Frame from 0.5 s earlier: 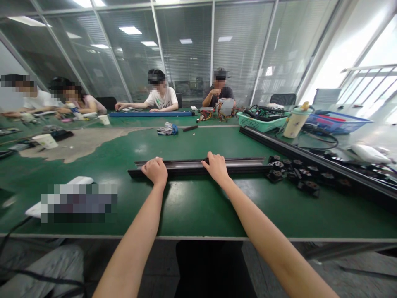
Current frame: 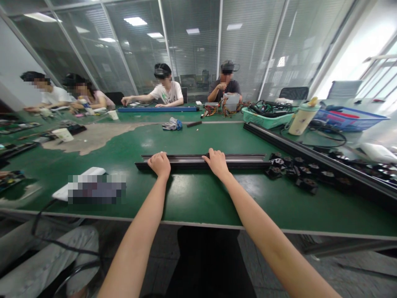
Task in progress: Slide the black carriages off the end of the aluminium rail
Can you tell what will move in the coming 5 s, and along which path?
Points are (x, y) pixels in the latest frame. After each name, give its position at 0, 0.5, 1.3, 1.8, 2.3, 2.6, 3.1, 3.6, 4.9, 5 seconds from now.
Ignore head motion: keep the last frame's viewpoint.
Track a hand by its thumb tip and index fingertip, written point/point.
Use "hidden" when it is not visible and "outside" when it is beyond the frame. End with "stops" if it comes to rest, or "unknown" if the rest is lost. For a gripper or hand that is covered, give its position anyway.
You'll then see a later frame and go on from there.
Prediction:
black carriage: (210, 156) (211, 157) (212, 157) (213, 156) (215, 155) (215, 155) (217, 155) stops
right hand: (204, 157)/(208, 155) (205, 157)/(209, 156) (207, 157)/(209, 156) (209, 157)/(211, 156) (211, 156)/(213, 156) (211, 157)/(214, 156) (213, 157)/(216, 155) stops

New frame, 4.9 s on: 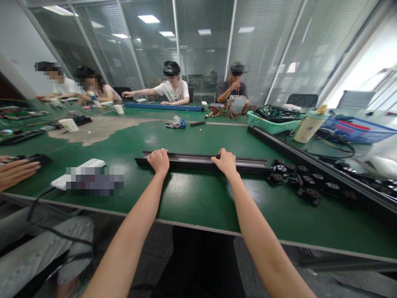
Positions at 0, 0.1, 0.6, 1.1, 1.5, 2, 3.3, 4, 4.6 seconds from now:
black carriage: (220, 156) (219, 157) (220, 156) (221, 156) (223, 156) (223, 156) (226, 157) (229, 158) (229, 159)
right hand: (214, 158)/(218, 156) (214, 157)/(218, 156) (214, 158)/(219, 156) (215, 158)/(220, 156) (219, 157)/(223, 155) (219, 157)/(221, 156) (222, 158)/(222, 158) (222, 159)/(223, 158) (226, 160)/(226, 155)

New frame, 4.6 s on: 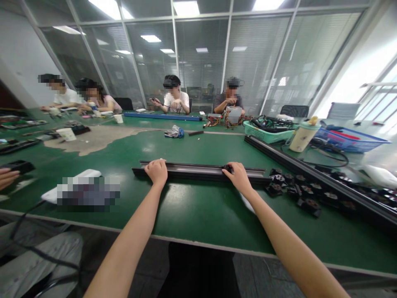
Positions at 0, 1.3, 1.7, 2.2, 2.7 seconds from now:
right hand: (225, 169)/(225, 165) (229, 169)/(232, 169) stops

